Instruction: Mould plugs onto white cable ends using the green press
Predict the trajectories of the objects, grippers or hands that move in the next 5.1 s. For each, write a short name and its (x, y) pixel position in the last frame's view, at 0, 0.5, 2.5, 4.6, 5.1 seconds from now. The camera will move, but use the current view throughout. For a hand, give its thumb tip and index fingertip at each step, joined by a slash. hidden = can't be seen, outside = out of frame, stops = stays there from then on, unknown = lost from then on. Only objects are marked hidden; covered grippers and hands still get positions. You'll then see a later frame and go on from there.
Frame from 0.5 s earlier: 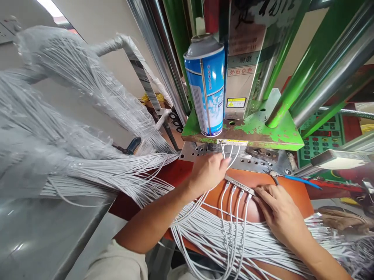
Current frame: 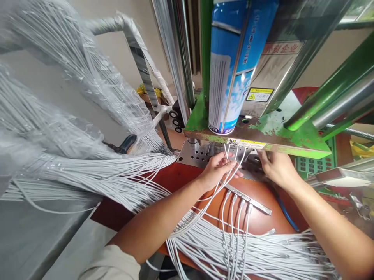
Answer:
bunch of four white cables: (219, 185) (222, 178) hidden hidden hidden
bunch of four white cables: (236, 229) (236, 229) (236, 229) (227, 189) (229, 187)
left hand: (239, 161)/(235, 158) (240, 161)/(235, 159) (218, 229)/(227, 218) (247, 163)/(237, 166) (236, 152)/(239, 147)
right hand: (257, 150)/(256, 149) (244, 128)/(246, 122) outside unknown

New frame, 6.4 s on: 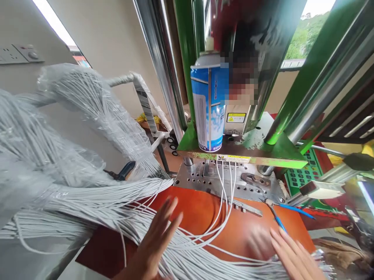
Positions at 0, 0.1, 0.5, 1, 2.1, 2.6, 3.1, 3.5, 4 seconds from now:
slotted metal jig bar: (245, 207) (245, 207) (245, 207) (245, 207) (245, 207) (245, 207) (245, 207) (245, 207) (254, 205)
bunch of four white cables: hidden hidden hidden hidden hidden hidden outside outside (245, 258)
large bundle of white cables: (184, 253) (184, 253) (177, 262) (182, 253) (198, 272) (225, 279) outside (206, 260) (206, 260)
left hand: (182, 246)/(183, 216) (168, 266)/(167, 242) (139, 271)/(160, 245) (150, 268)/(161, 246) (193, 243)/(193, 249) (237, 257)/(231, 269) outside outside (275, 228)/(265, 240)
right hand: (271, 271)/(272, 242) outside/(280, 265) unknown

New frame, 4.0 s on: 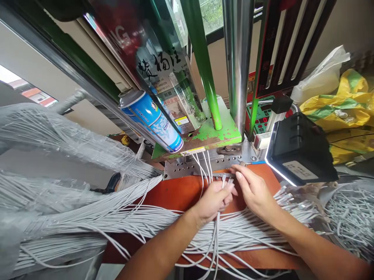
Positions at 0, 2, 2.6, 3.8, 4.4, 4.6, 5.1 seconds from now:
slotted metal jig bar: (225, 172) (227, 178) (231, 181) (224, 178) (226, 181) stops
bunch of four white cables: (218, 214) (208, 218) (212, 217) (212, 208) (211, 211) (211, 210) (213, 217)
left hand: (237, 184)/(236, 195) (215, 176)/(216, 182) (227, 182)/(224, 192) (206, 172)/(207, 177) (213, 181)/(210, 187) (213, 180)/(209, 188) (216, 185)/(213, 190)
right hand: (237, 175)/(229, 170) (236, 188)/(236, 189) (235, 191)/(236, 192) (236, 189)/(236, 189) (234, 195)/(233, 191) (234, 196)/(233, 193) (234, 196)/(235, 198)

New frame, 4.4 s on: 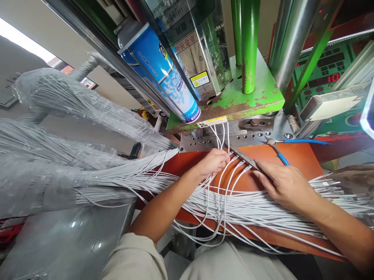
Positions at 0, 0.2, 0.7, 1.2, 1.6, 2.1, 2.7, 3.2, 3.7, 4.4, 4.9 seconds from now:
slotted metal jig bar: hidden hidden hidden hidden hidden hidden hidden (230, 135) (234, 140) (240, 148) (240, 148)
bunch of four white cables: (221, 140) (221, 140) (221, 140) (221, 140) (221, 140) (209, 145) (200, 152) (189, 210) (192, 257) (224, 226) (273, 203)
bunch of four white cables: (227, 187) (226, 186) (228, 192) (225, 199) (229, 192) (229, 192) (229, 192) (229, 192) (229, 192) (229, 192) hidden
white plastic moulding sprue: hidden hidden hidden hidden hidden hidden hidden (215, 152) (230, 181) (366, 168) hidden
left hand: (231, 158)/(228, 163) (231, 157)/(226, 164) (234, 163)/(230, 167) (240, 169)/(236, 173) (219, 141)/(215, 144) (221, 127)/(227, 132) (209, 122)/(219, 126) (214, 178)/(229, 182) (205, 212)/(223, 218) (218, 202)/(231, 212) (240, 194)/(251, 209)

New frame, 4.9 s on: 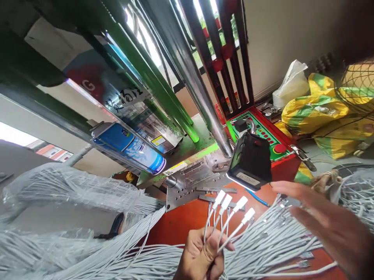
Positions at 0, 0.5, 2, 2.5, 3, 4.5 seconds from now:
slotted metal jig bar: (222, 202) (222, 202) (214, 202) hidden hidden hidden
bunch of four white cables: (219, 232) (218, 221) hidden hidden hidden hidden
bunch of four white cables: hidden hidden (217, 224) (206, 207) (207, 204) (182, 200)
large bundle of white cables: (167, 261) (167, 261) (167, 261) (167, 261) (167, 261) (196, 268)
left hand: (213, 236)/(229, 251) (214, 231)/(230, 244) (240, 266)/(230, 235) (201, 180)/(202, 186) (192, 178)/(193, 170) outside/(167, 275)

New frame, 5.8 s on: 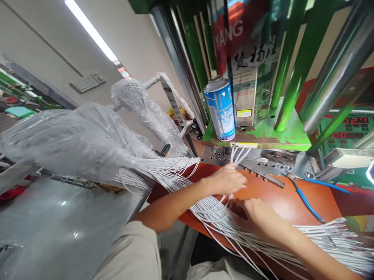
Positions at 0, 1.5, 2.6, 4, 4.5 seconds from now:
slotted metal jig bar: (262, 176) (262, 176) (249, 174) (257, 176) (254, 175)
bunch of four white cables: hidden (241, 248) (235, 209) (234, 208) (238, 207)
left hand: (242, 187)/(239, 186) (266, 255)/(266, 267) (259, 187)/(256, 194) (256, 186)/(247, 194) (263, 187)/(256, 195)
right hand: (237, 216)/(243, 216) (263, 229)/(267, 237) (263, 192)/(260, 191) (266, 186)/(264, 191) (264, 188)/(263, 191)

